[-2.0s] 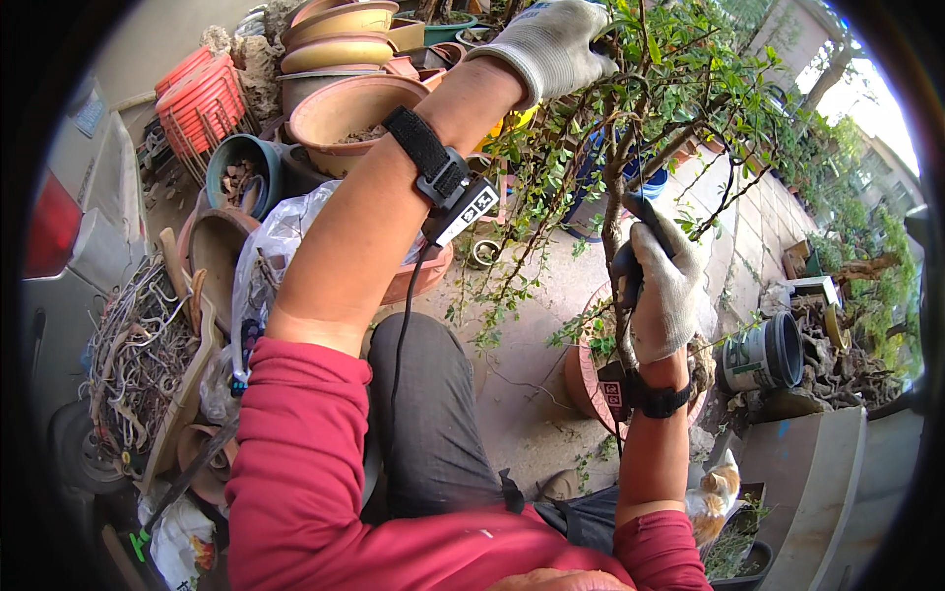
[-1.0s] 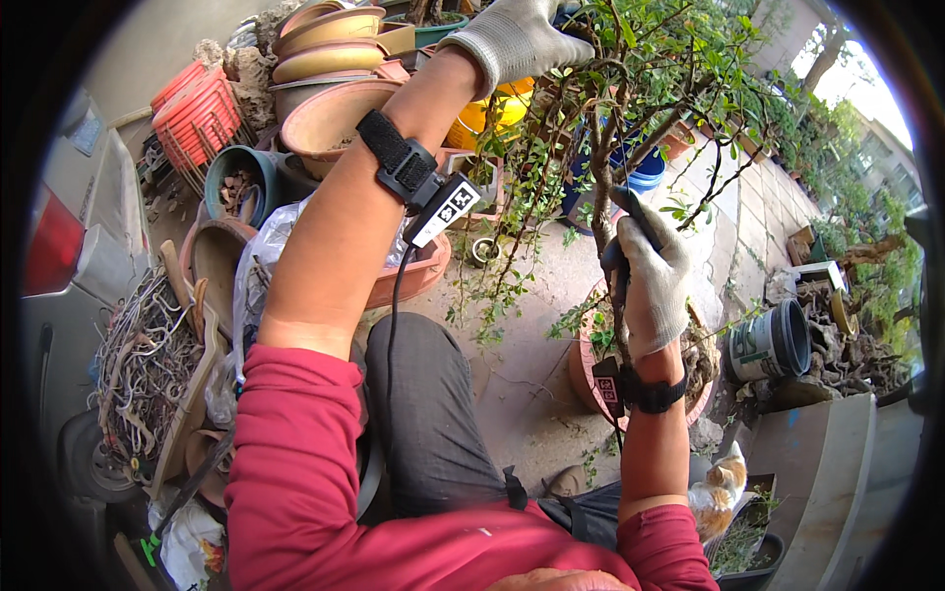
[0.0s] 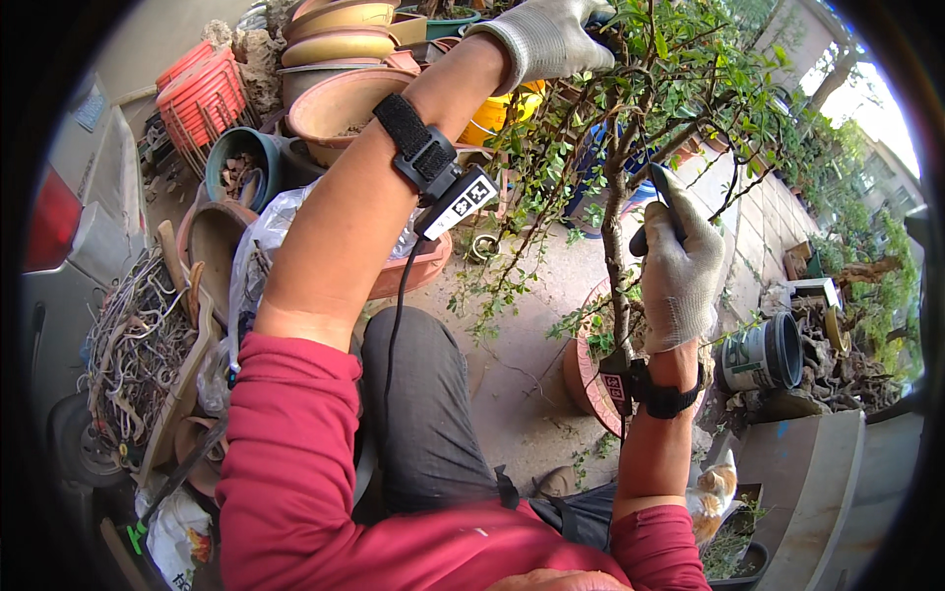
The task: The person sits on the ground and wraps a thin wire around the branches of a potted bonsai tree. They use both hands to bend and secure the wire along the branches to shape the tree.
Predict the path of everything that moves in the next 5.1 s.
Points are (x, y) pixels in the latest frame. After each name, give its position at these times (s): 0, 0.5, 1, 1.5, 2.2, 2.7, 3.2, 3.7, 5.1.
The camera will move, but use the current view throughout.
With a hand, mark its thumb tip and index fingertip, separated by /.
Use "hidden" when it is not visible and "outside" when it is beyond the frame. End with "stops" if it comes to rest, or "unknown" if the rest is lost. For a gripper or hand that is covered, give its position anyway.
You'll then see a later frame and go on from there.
thin dark wire: (644, 222) (630, 231) (656, 256) (652, 273) (619, 269) (598, 235) (583, 220) (594, 211) (620, 208)
left hand: (611, 64)/(600, 31) (603, 61)/(587, 17) (592, 168)/(631, 148) (537, 140)/(608, 127) (542, 1)/outside (597, 34)/(603, 24) (603, 39)/(595, 47) (599, 38)/(590, 47) (607, 47)/(593, 27)
right hand: (653, 209)/(650, 179) (644, 209)/(639, 175) (666, 326)/(659, 278) (668, 345)/(660, 292) (624, 277)/(613, 254) (601, 218)/(610, 193) (597, 215)/(582, 196) (596, 209)/(605, 185) (633, 185)/(630, 165)

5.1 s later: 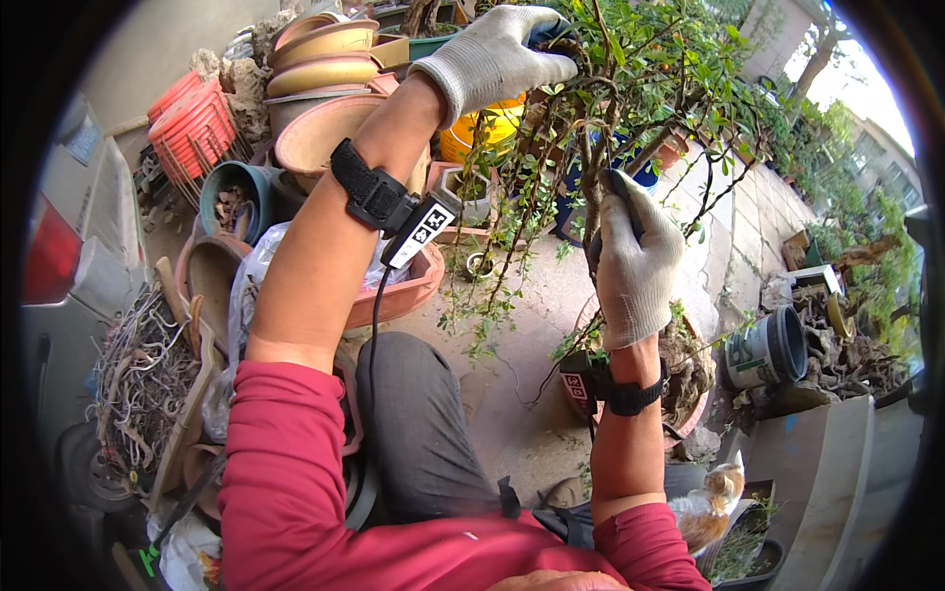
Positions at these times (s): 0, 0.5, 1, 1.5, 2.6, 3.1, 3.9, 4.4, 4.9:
thin dark wire: (600, 222) (596, 234) (586, 241) (582, 242) (595, 234) (592, 232) (594, 241) (590, 249) (590, 268)
left hand: (574, 59)/(559, 39) (578, 66)/(565, 35) (585, 68)/(557, 51) (586, 66)/(554, 45) (573, 78)/(573, 43) (579, 76)/(575, 54) (589, 71)/(581, 47) stops
right hand: (611, 197)/(607, 177) (607, 194)/(605, 172) (591, 190)/(596, 161) (586, 186)/(589, 155) (597, 175)/(592, 143) (593, 177)/(584, 146) (592, 176)/(584, 144) (583, 172)/(579, 140) (584, 180)/(580, 145)

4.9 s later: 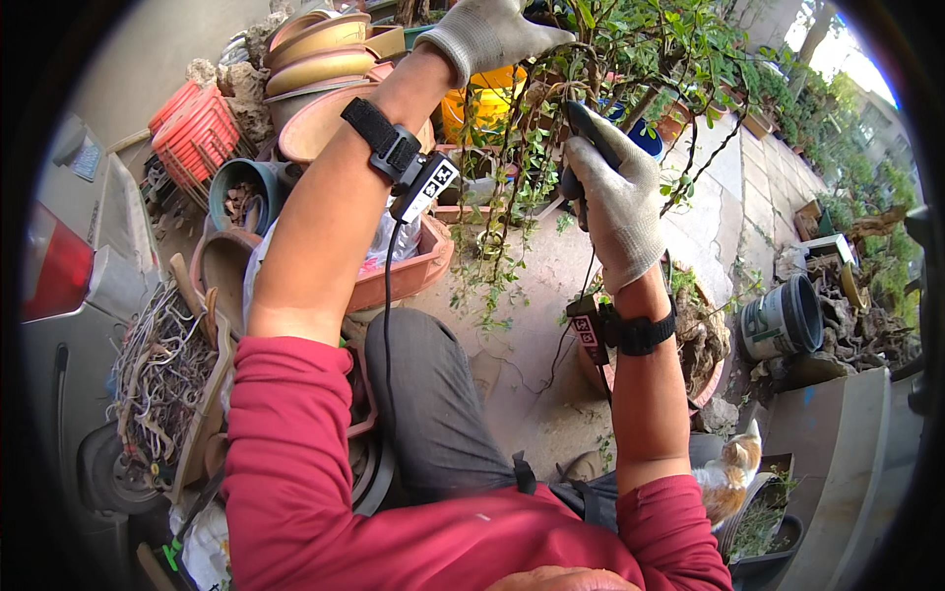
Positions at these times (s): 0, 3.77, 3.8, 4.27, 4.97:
thin dark wire: (588, 229) (514, 259) (510, 258) (509, 214) (538, 213)
right hand: (574, 143)/(568, 111) (506, 277)/(499, 289) (498, 280)/(492, 288) (469, 278)/(466, 284) (518, 255)/(520, 243)

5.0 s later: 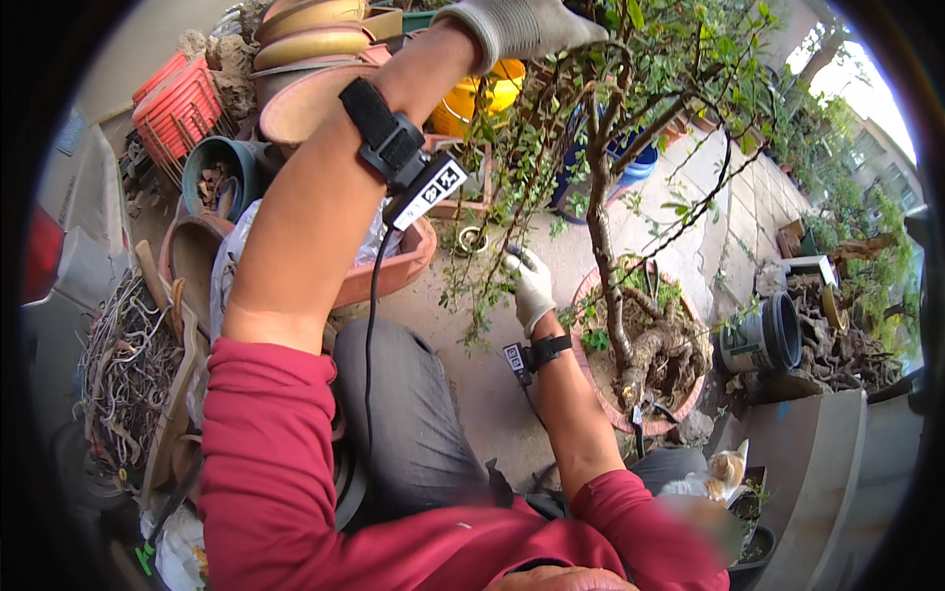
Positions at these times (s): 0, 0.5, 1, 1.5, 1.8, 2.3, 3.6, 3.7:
thin dark wire: (529, 214) (578, 219) (579, 144) (581, 123) (573, 109) (571, 101) (538, 128) (525, 134)
left hand: (603, 28)/(584, 8) (595, 30)/(565, 7) (597, 34)/(571, 12) (600, 34)/(573, 11) (603, 35)/(574, 10) (598, 37)/(590, 10) (496, 12)/(525, 15) (517, 9)/(562, 15)
right hand: (505, 257)/(507, 244) (588, 235)/(593, 202) (546, 134)/(592, 110) (554, 124)/(592, 99) (568, 123)/(593, 95) (557, 119)/(572, 88) (550, 147)/(540, 129) (551, 150)/(539, 131)

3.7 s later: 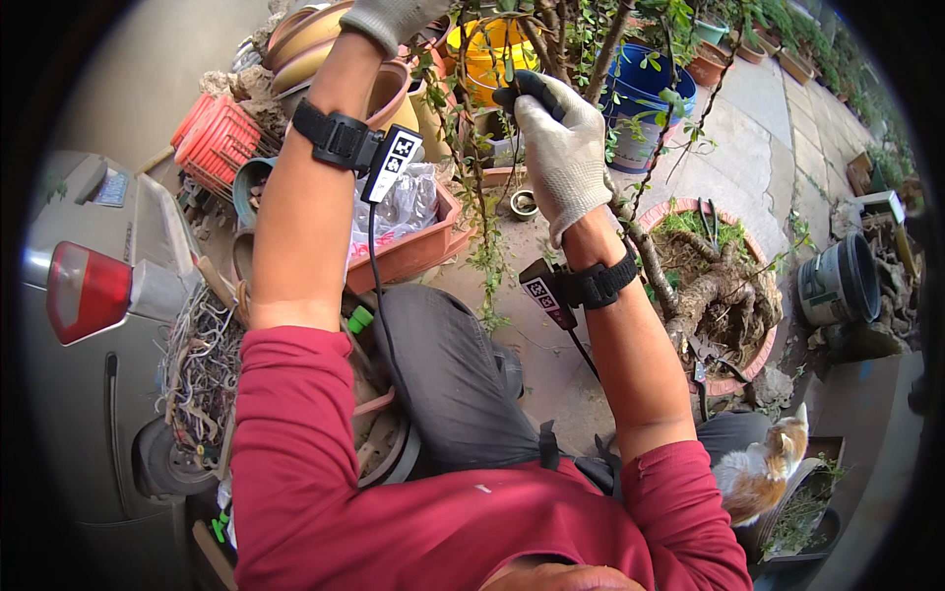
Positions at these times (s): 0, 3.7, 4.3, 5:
thin dark wire: (495, 89) (555, 219) (585, 212) (547, 183)
right hand: (524, 97)/(510, 81) (541, 238)/(548, 236) (569, 294)/(573, 295) (553, 184)/(554, 148)

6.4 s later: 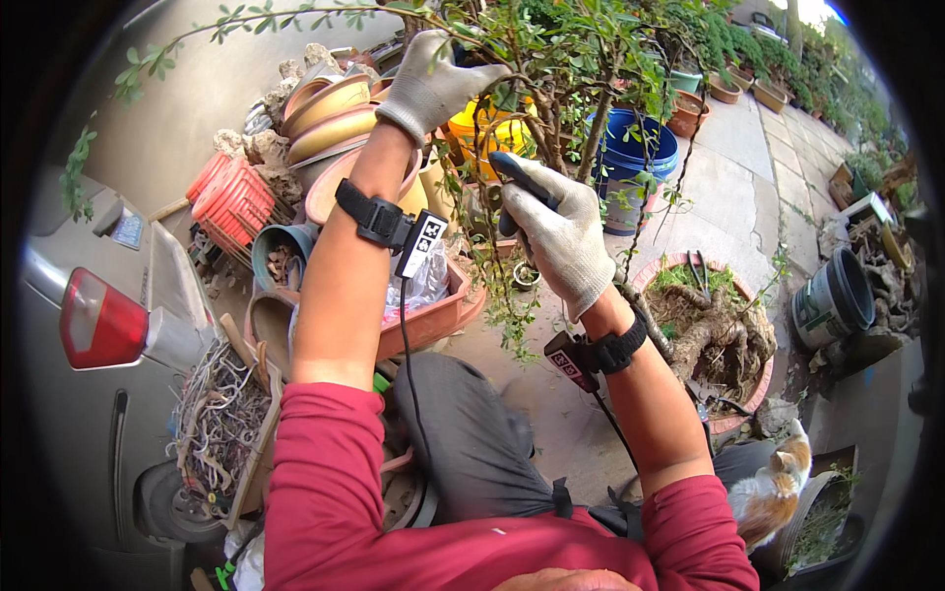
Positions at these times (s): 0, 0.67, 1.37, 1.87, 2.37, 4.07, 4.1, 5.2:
thin dark wire: (499, 174) (499, 171) (503, 173) (504, 173) (512, 178) (543, 244) (543, 244) (535, 205)
left hand: (501, 77)/(496, 62) (519, 71)/(484, 61) (515, 67)/(496, 57) (510, 68)/(507, 51) (517, 67)/(504, 54) stops
right hand: (508, 192)/(495, 165) (507, 187)/(499, 169) (506, 184)/(510, 144) (513, 190)/(510, 151) (517, 190)/(510, 171) (552, 257)/(551, 256) (548, 254)/(545, 253) (533, 209)/(531, 213)

